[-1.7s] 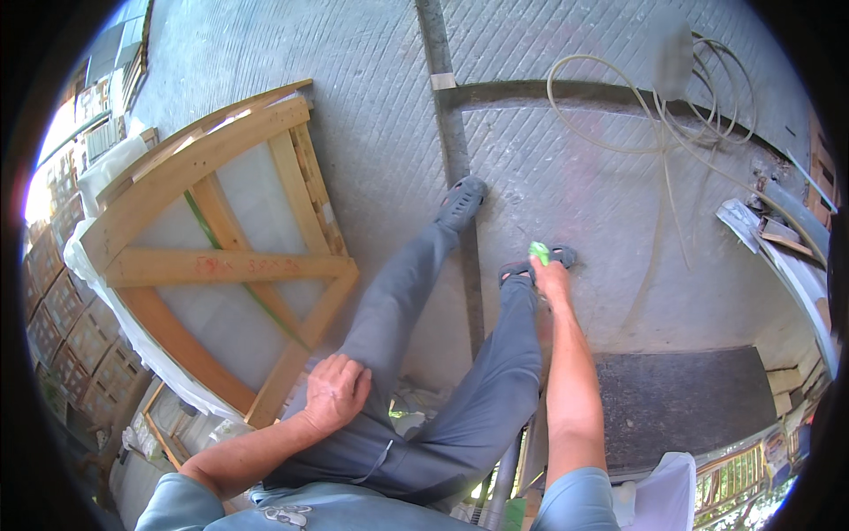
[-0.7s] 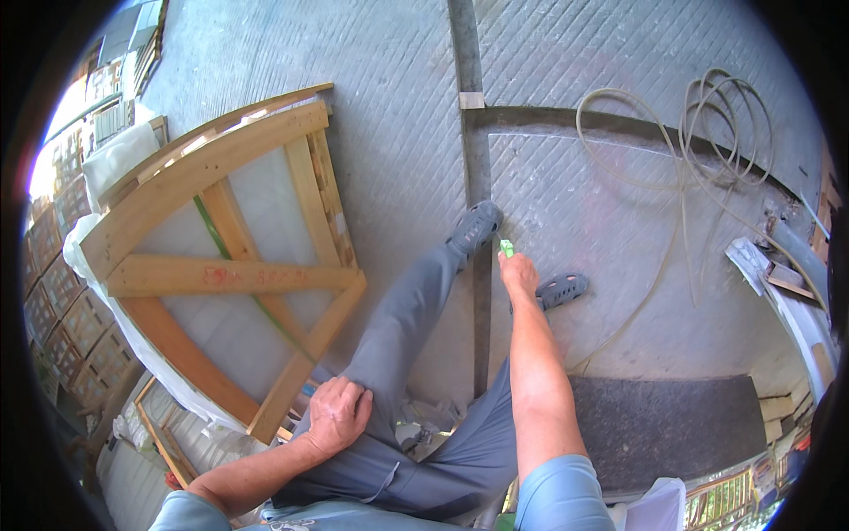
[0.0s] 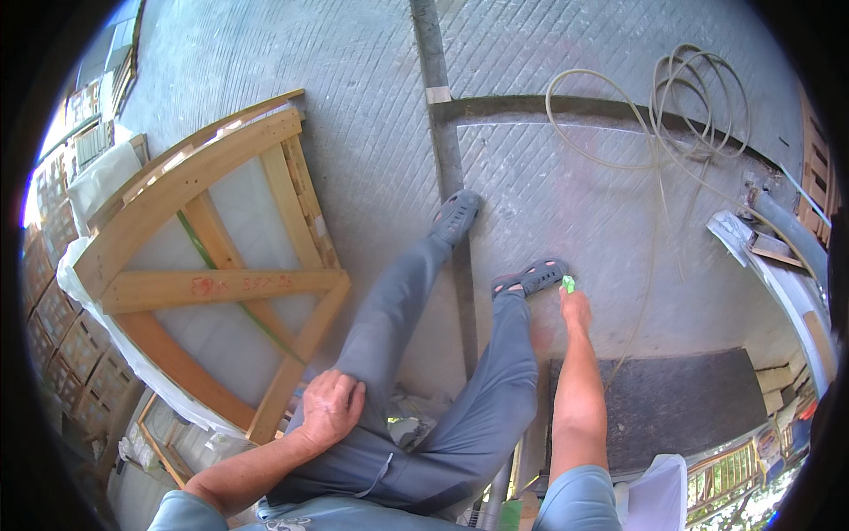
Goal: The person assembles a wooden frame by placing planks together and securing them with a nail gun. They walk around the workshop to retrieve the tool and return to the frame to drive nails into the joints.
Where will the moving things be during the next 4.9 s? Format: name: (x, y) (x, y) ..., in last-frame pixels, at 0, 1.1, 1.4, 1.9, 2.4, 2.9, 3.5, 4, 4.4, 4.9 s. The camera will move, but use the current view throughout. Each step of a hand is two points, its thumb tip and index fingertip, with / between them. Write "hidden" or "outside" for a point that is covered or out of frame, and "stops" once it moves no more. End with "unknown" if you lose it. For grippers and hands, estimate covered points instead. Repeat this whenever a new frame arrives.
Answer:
green air blow gun: (568, 284) (477, 370) (463, 452) (497, 471) (512, 503) (493, 511) (516, 528) (528, 507) (530, 501) (528, 513)
left hand: (359, 387)/(352, 389) (358, 346)/(362, 358) (363, 359)/(378, 375) (387, 381)/(402, 398) (425, 422)/(446, 431) (429, 418)/(442, 430) (424, 439)/(437, 449) (443, 432)/(457, 444) (450, 432)/(463, 446) (461, 446)/(466, 460)
right hand: (562, 289)/(569, 301) (474, 389)/(491, 391) (450, 492)/(472, 467) (477, 508)/(503, 479) outside/(516, 505) outside/(505, 518) outside outside/(543, 502) outside/(547, 493) outside/(541, 508)

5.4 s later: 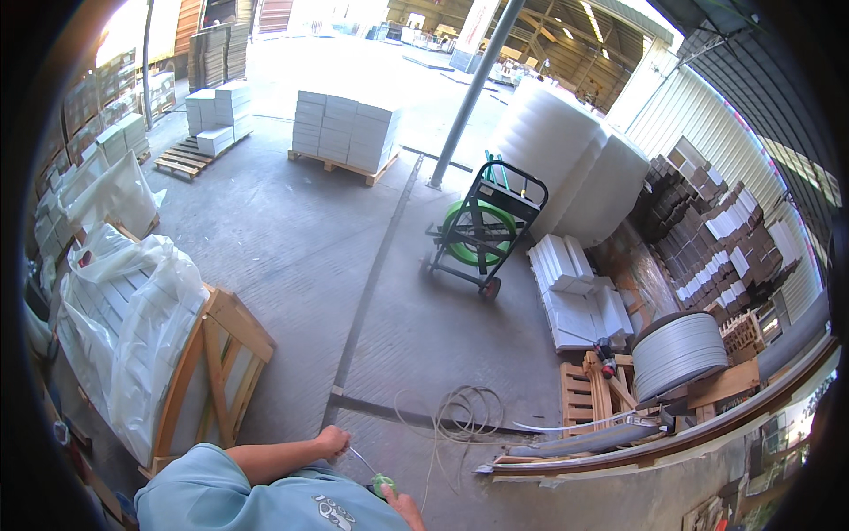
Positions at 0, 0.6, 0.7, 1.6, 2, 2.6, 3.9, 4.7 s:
green air blow gun: (382, 485) (383, 486) (383, 486) (389, 485) (391, 483) (395, 483) (474, 460) (402, 342)
translucent yellowish air hose: (464, 417) (464, 417) (464, 417) (464, 417) (464, 417) (464, 417) (464, 417) (491, 350)
left hand: (351, 434)/(348, 447) (347, 431)/(346, 441) (347, 431)/(346, 441) (355, 442)/(356, 451) (352, 440)/(354, 448) (350, 441)/(353, 453) (416, 470)/(410, 471) (408, 320)/(402, 325)
right hand: (385, 486)/(389, 505) (386, 488)/(387, 502) (386, 488)/(387, 501) (378, 472)/(385, 486) (380, 473)/(387, 487) (393, 488)/(396, 501) (463, 470)/(451, 479) (400, 355)/(409, 353)

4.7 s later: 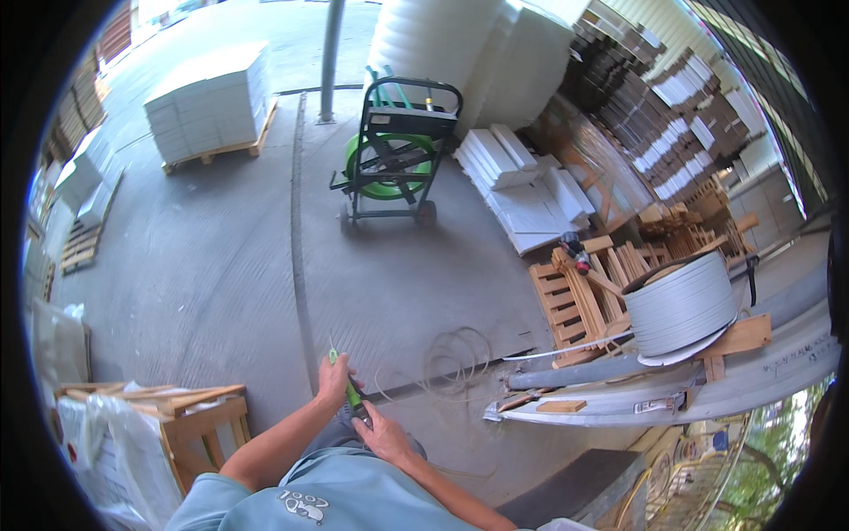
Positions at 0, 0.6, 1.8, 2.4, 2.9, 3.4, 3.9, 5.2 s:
green air blow gun: (350, 392) (361, 319) (444, 208) (499, 194) (526, 198) (554, 218) (565, 237) (567, 259)
translucent yellowish air hose: (455, 362) (459, 349) (491, 305) (516, 293) (512, 285) (531, 292) (531, 298) (551, 293)
left hand: (344, 356)/(341, 359) (357, 296)/(353, 305) (460, 197)/(455, 204) (511, 192)/(507, 197) (536, 200)/(531, 203) (565, 227)/(559, 227) (573, 243)/(566, 242) (570, 259)/(568, 258)
right hand: (356, 421)/(364, 405) (366, 335)/(375, 323) (500, 226)/(496, 236) (575, 237)/(569, 241) (565, 254)/(559, 257) (555, 244)/(549, 244) (553, 245)/(546, 246) (570, 262)/(563, 262)

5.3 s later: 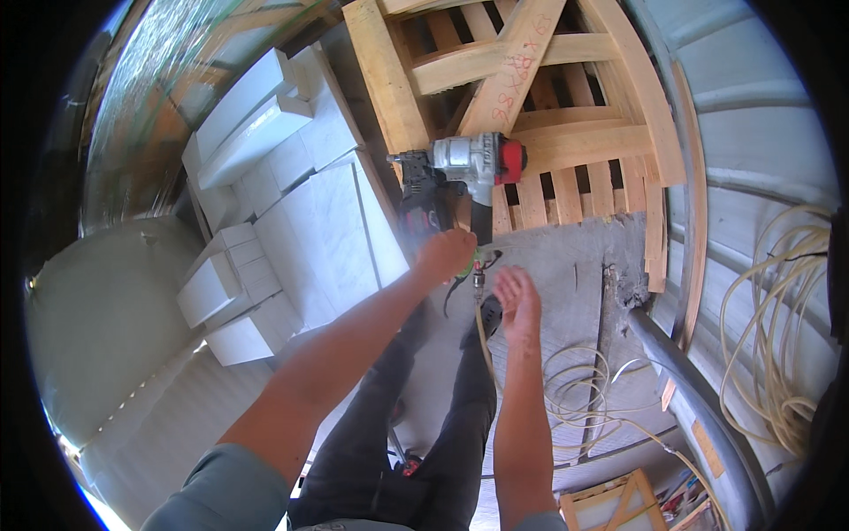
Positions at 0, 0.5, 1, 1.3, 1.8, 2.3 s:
green air blow gun: (467, 265) (408, 372) (410, 399) (420, 400) (425, 399) (428, 398)
red and silver coil nail gun: (458, 179) (460, 185) (530, 248) (547, 286) (524, 264) (516, 259)
left hand: (468, 255)/(463, 248) (406, 340)/(417, 355) (408, 375)/(419, 389) (419, 375)/(426, 392) stops
right hand: (518, 267)/(505, 263) (481, 182)/(471, 188) (542, 265)/(540, 256) (546, 290)/(553, 286) (517, 263)/(523, 263) (518, 264)/(522, 258)

